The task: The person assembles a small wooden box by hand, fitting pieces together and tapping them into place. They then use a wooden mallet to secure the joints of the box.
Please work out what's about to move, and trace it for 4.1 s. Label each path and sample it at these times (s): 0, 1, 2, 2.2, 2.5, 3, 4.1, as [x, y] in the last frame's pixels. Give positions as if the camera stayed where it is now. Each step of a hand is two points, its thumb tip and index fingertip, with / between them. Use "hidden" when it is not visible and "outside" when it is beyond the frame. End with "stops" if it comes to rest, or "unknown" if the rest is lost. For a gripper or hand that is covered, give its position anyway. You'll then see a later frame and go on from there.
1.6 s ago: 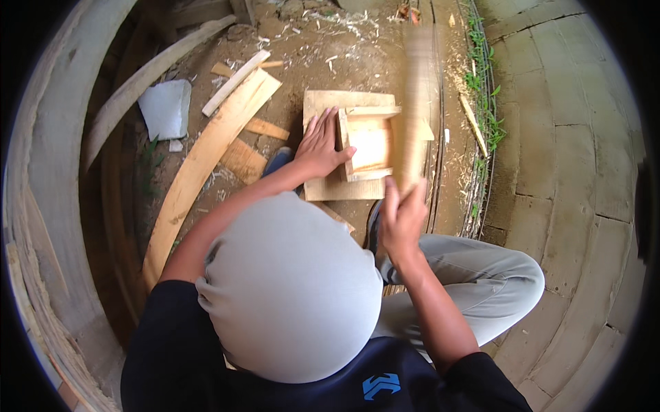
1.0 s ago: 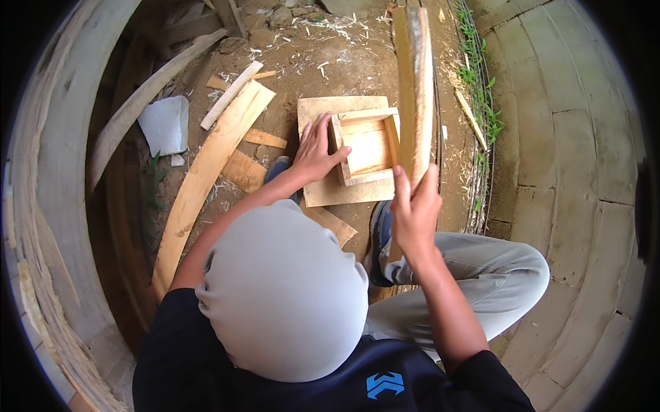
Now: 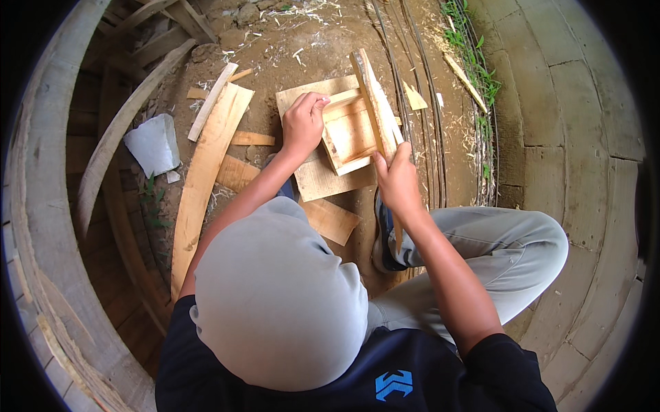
long wooden striking plank: [385, 139] [383, 137] [382, 134] [384, 135] [376, 127] [360, 134] [366, 118]
left hand: [324, 98]/[324, 99] [323, 96]/[323, 97] [326, 102]/[322, 97] [329, 104]/[323, 97] [326, 105]/[323, 99] [328, 101]/[327, 97] [342, 97]/[338, 97]
right hand: [379, 154]/[396, 156] [376, 156]/[395, 154] [376, 157]/[394, 155] [378, 154]/[394, 153] [376, 159]/[390, 160] [371, 164]/[387, 165] [373, 153]/[391, 162]

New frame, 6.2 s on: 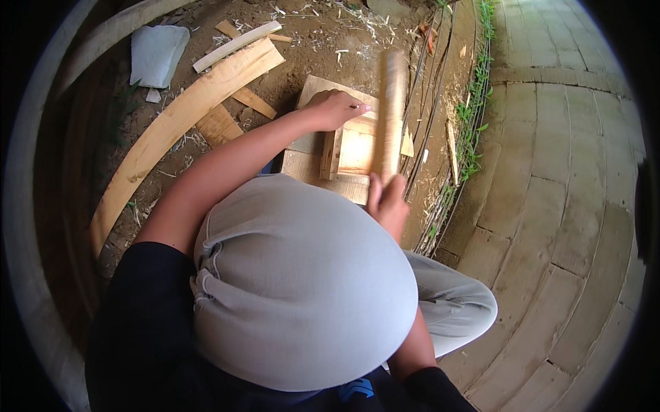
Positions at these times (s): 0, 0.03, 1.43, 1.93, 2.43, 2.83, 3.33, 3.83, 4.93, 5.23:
small open wooden box: [358, 147] [360, 149] [360, 150] [360, 152] [365, 152] [358, 148] [350, 129] hidden hidden hidden
long wooden striking plank: [388, 144] [405, 139] [415, 135] [402, 141] [456, 183] [413, 172] [466, 179] [502, 150] [472, 138] [464, 135]
left hand: [369, 112]/[358, 113] [370, 112]/[359, 114] [369, 116]/[354, 119] [367, 115]/[358, 118] [354, 139]/[359, 98] [340, 139]/[327, 97] [341, 109]/[344, 84] [343, 79]/[338, 84] [421, 81]/[406, 76] [381, 80]/[385, 66]
right hand: [377, 180]/[387, 188] [385, 179]/[394, 188] [383, 175]/[393, 186] [380, 178]/[390, 185] [435, 204]/[435, 215] [397, 198]/[404, 195] [450, 192]/[449, 187] [494, 139]/[493, 126] [372, 94]/[374, 81] [438, 113]/[440, 100]

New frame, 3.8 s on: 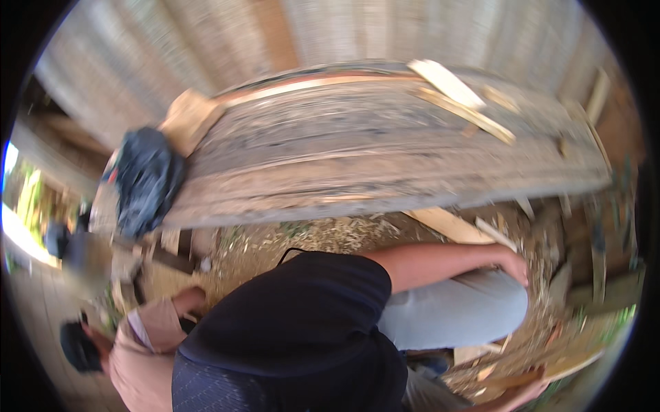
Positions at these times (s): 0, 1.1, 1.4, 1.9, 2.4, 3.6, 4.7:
small open wooden box: hidden hidden hidden [509, 335] [509, 335] [509, 335] [498, 327]
long wooden striking plank: [541, 373] [534, 361] [531, 358] [589, 356] [577, 325] [559, 351] [495, 357]
left hand: [523, 289]/[517, 291] [546, 298]/[544, 295] [542, 286]/[544, 284] [519, 340]/[520, 340] [448, 282]/[456, 269] [435, 277]/[444, 257] [472, 332]/[489, 319]
right hand: [543, 361]/[546, 361] [520, 307]/[524, 305] [532, 337]/[536, 335] [570, 357]/[579, 358] [562, 333]/[560, 339] [557, 347]/[555, 354] [474, 383]/[482, 382]

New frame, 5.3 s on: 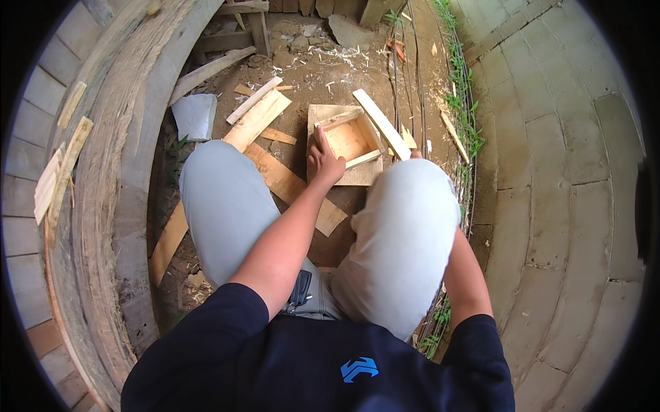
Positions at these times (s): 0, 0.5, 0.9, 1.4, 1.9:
long wooden striking plank: [392, 136] [394, 139] [401, 130] [413, 124] [428, 114]
left hand: [345, 159]/[321, 126] [331, 146]/[309, 131] [328, 146]/[311, 134] stops
right hand: [408, 171]/[417, 166] [404, 176]/[415, 167] [415, 164]/[421, 155] [422, 166]/[428, 159] [427, 158]/[434, 154]

